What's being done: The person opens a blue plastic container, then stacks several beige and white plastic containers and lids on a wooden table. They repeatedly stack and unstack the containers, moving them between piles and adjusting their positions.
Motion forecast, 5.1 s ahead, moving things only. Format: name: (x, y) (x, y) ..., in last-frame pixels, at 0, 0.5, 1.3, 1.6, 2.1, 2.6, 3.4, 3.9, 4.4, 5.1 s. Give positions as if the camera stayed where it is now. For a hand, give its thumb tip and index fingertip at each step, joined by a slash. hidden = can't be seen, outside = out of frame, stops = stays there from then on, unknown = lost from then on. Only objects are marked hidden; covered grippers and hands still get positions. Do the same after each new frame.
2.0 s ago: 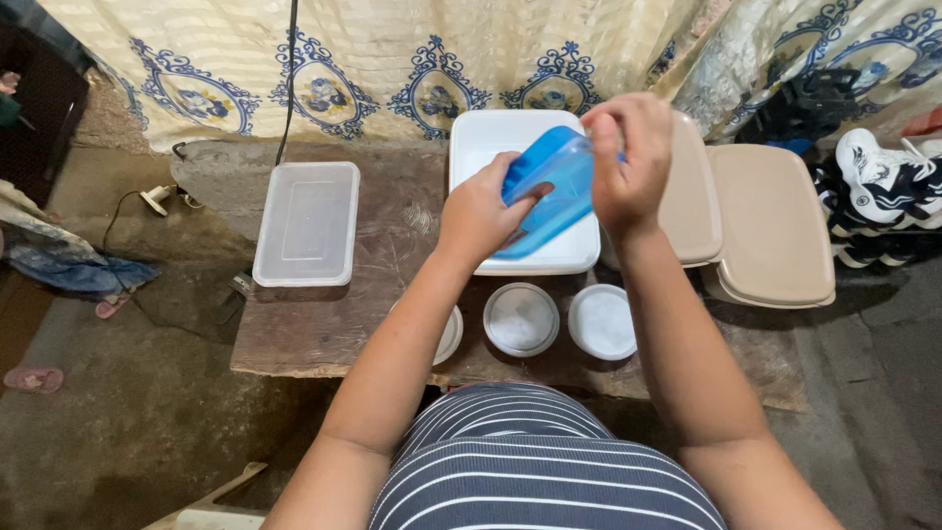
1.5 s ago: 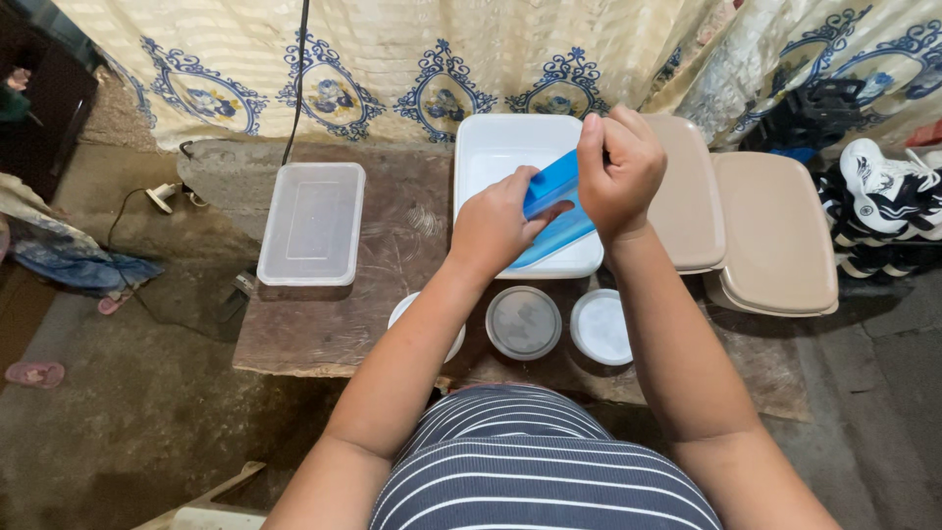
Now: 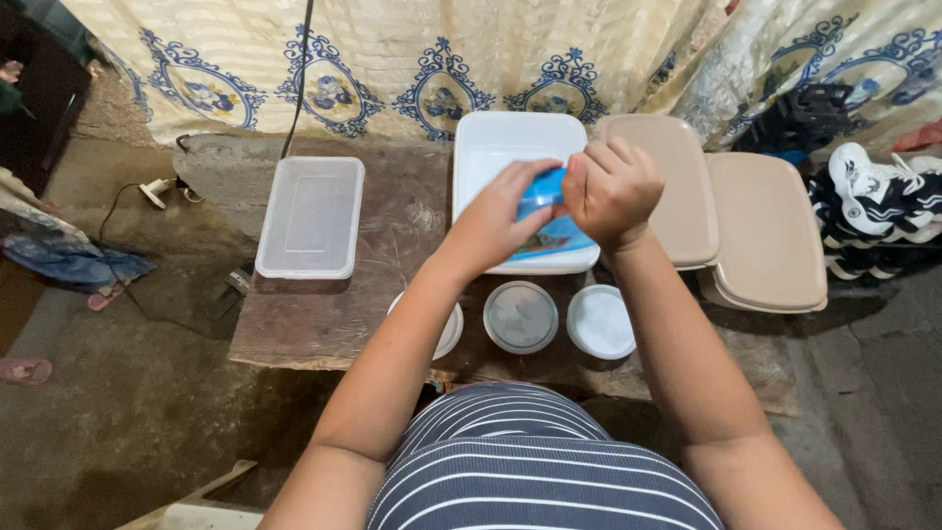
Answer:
blue compartment lunch box: (548, 213) (564, 220) (558, 215) (551, 203) (553, 202) (555, 204) (548, 190) (536, 174) (542, 208) (531, 215)
left hand: (554, 213)/(556, 160) (547, 215)/(563, 180) (553, 225)/(543, 182) (542, 214)/(524, 172) (544, 215)/(523, 172) (528, 205)/(503, 168) (492, 179)/(475, 153) (468, 168)/(461, 161) (500, 197)/(488, 171) (520, 205)/(503, 189)
right hand: (572, 155)/(580, 173) (643, 140)/(635, 168) (617, 154)/(595, 178) (637, 130)/(608, 164) (653, 134)/(623, 167) (679, 129)/(648, 168) (692, 120)/(655, 142) (646, 153)/(609, 144) (663, 124)/(642, 149) (592, 139)/(577, 154)

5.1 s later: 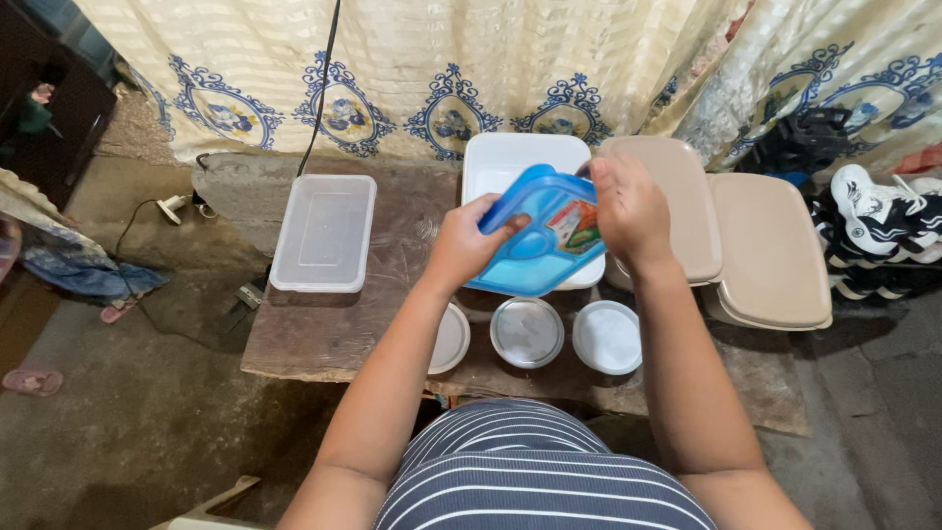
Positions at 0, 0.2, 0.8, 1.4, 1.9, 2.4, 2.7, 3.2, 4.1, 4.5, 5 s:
blue compartment lunch box: (539, 233) (541, 238) (520, 208) (537, 196) (420, 189) (423, 215) stops
left hand: (528, 224)/(512, 208) (527, 222)/(506, 219) (470, 179)/(468, 197) (495, 231)/(480, 224) (384, 202)/(380, 230) (390, 226)/(382, 226) (401, 247)/(370, 246) (440, 245)/(407, 213) (485, 257)/(470, 267) stops
right hand: (597, 162)/(583, 176) (594, 171)/(590, 194) (540, 241)/(541, 218) (576, 211)/(563, 210) (551, 264)/(566, 239) (552, 277)/(562, 247) (551, 276)/(563, 246) (599, 264)/(600, 254) (671, 260)/(669, 265) (687, 251)/(687, 257) (677, 264)/(679, 275)

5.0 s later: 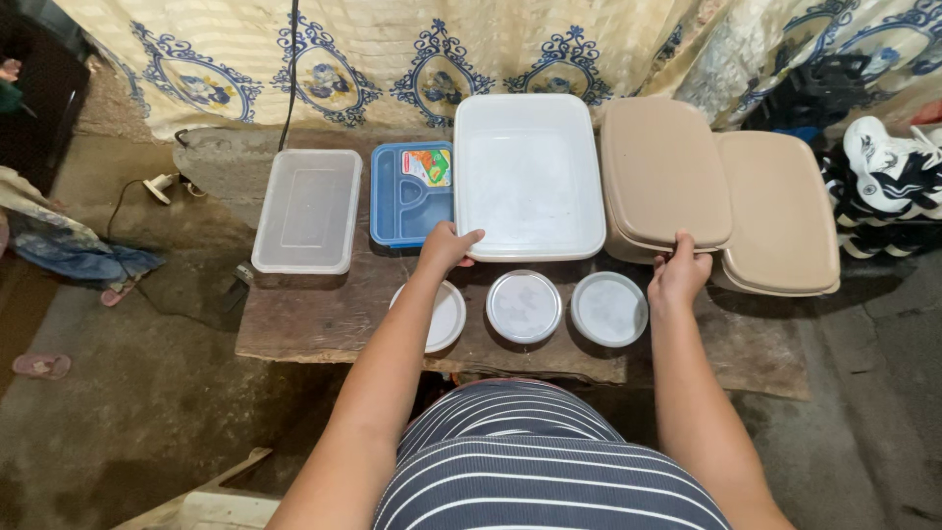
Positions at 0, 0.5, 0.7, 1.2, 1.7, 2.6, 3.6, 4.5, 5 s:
beige lidded container: (665, 175) (665, 182) (665, 182) (665, 182) (665, 182) (662, 180) (584, 131) (546, 137) (530, 134)
large white lidded container: (528, 177) (529, 177) (528, 177) (530, 177) (528, 179) (526, 178) (504, 185) (530, 243) (530, 243)
left hand: (481, 232)/(465, 238) (484, 232)/(468, 239) (484, 232)/(465, 237) (486, 234)/(466, 237) (485, 235)/(464, 236) (481, 236)/(461, 237) (480, 232)/(459, 235) (484, 166)/(480, 168) (491, 183)/(472, 160)
right hand: (685, 230)/(687, 242) (578, 240)/(595, 215) (534, 241)/(553, 212) (527, 229)/(552, 198) (579, 198)/(607, 171) (686, 238)/(671, 245) (623, 197)/(605, 212) (648, 184)/(639, 173) (578, 190)/(591, 161)

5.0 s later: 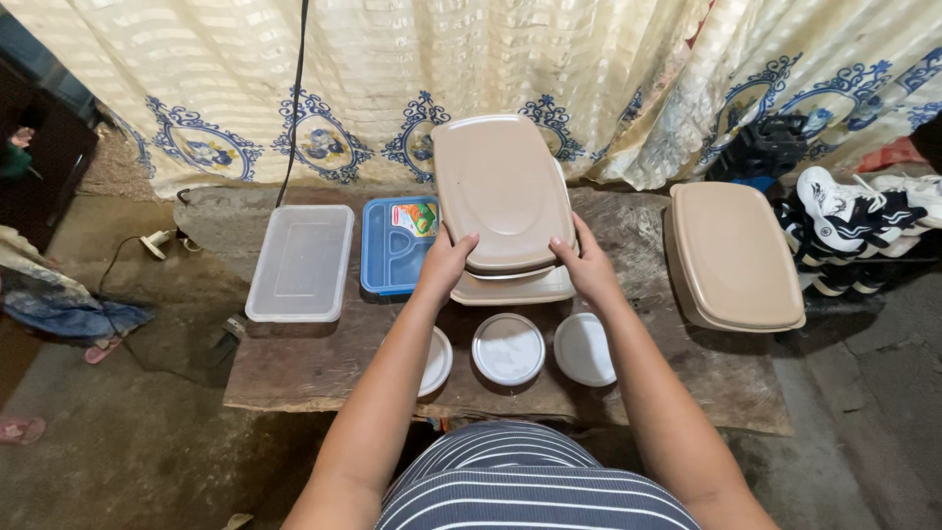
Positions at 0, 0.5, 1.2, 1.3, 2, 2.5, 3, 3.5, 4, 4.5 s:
beige lidded container: (503, 194) (504, 196) (506, 195) (508, 195) (513, 260) stops
beige lidded container: (736, 256) (734, 256) (727, 251) (719, 251) (565, 139) (520, 137) (515, 156) (520, 161) (520, 161) (526, 155)
left hand: (476, 235)/(459, 215) (471, 236)/(459, 216) (465, 231)/(458, 214) (466, 231)/(459, 213) (481, 197)/(457, 176) (488, 180)/(439, 160) (468, 190)/(438, 148) (429, 199)/(447, 199) (436, 207)/(458, 202) (440, 215)/(452, 215)
right hand: (555, 241)/(566, 214) (734, 298)/(776, 316) (727, 298)/(728, 300) (724, 298)/(723, 300) (625, 221)/(637, 203) (630, 184)/(673, 156) (568, 224)/(594, 194) (597, 243)/(594, 242) (569, 276)/(582, 246) (608, 228)/(595, 224)

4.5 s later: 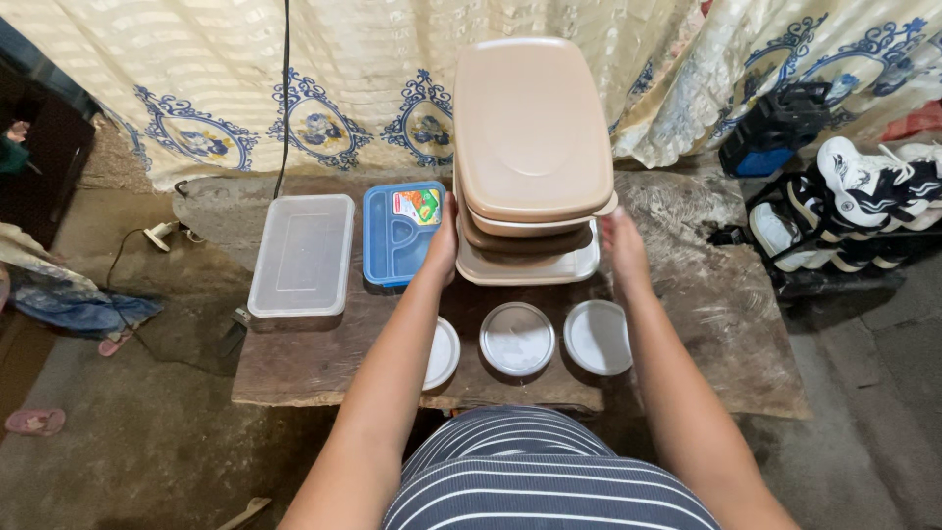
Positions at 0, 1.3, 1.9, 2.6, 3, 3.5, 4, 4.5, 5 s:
blue compartment lunch box: (402, 233) (402, 233) (402, 233) (402, 233) (402, 233) (402, 233) (402, 233) (408, 228) (381, 204)
beige lidded container: (533, 132) (542, 126) (545, 209) stops
clear rectangular lidded container: (302, 255) (302, 255) (306, 253) (302, 238) (376, 102) (541, 103) (552, 99) (554, 93) (555, 91)
left hand: (445, 197)/(458, 197) (471, 189)/(472, 171) (300, 293)/(290, 321) (308, 281)/(307, 286) (387, 204)/(379, 211) (536, 172)/(537, 176) (431, 194)/(436, 192) (379, 272)/(370, 281) (344, 244)/(338, 249)
right hand: (620, 207)/(606, 203) (621, 177)/(610, 151) (657, 180)/(643, 159) (643, 188)/(633, 176) (643, 177)/(645, 162) (580, 190)/(596, 149) (610, 176)/(618, 152) (609, 178)/(627, 145) (615, 178)/(629, 145)

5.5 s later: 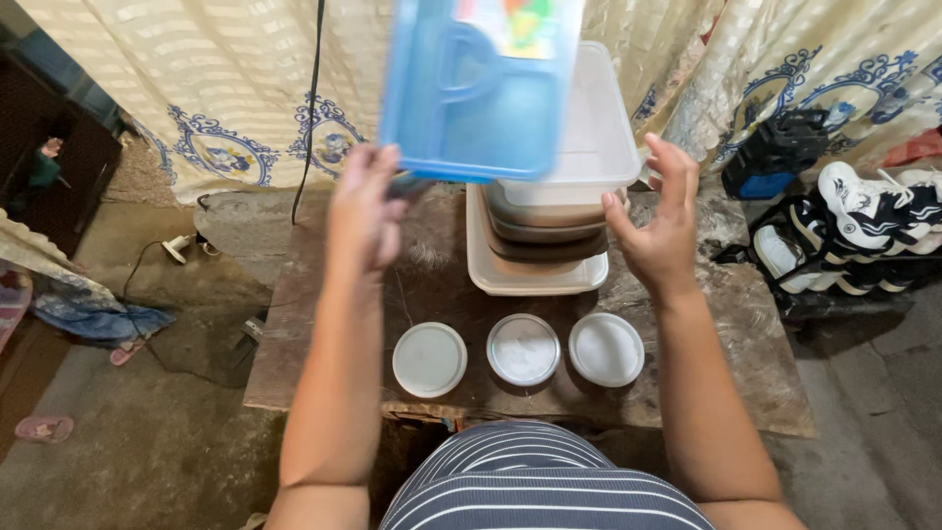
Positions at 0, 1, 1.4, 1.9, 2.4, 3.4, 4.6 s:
blue compartment lunch box: (480, 81) (575, 96) stops
small round lidded tub: (606, 349) (606, 349) (606, 349) (643, 314) (699, 72) (589, 87) (589, 87)
small round lidded tub: (523, 349) (523, 349) (523, 349) (523, 349) (525, 354) (568, 344) (621, 29)
left hand: (386, 151)/(392, 158) (508, 136)/(493, 171) (458, 186)/(456, 210) (487, 295)/(472, 292) (508, 338)/(490, 314) (532, 315)/(516, 319) (439, 281)/(420, 280)
right hand: (605, 197)/(652, 137) (638, 182)/(681, 123) (623, 313)/(641, 300) (677, 303)/(680, 307) (767, 72)/(745, 75) (685, 68)/(700, 67) (644, 72)/(652, 45)

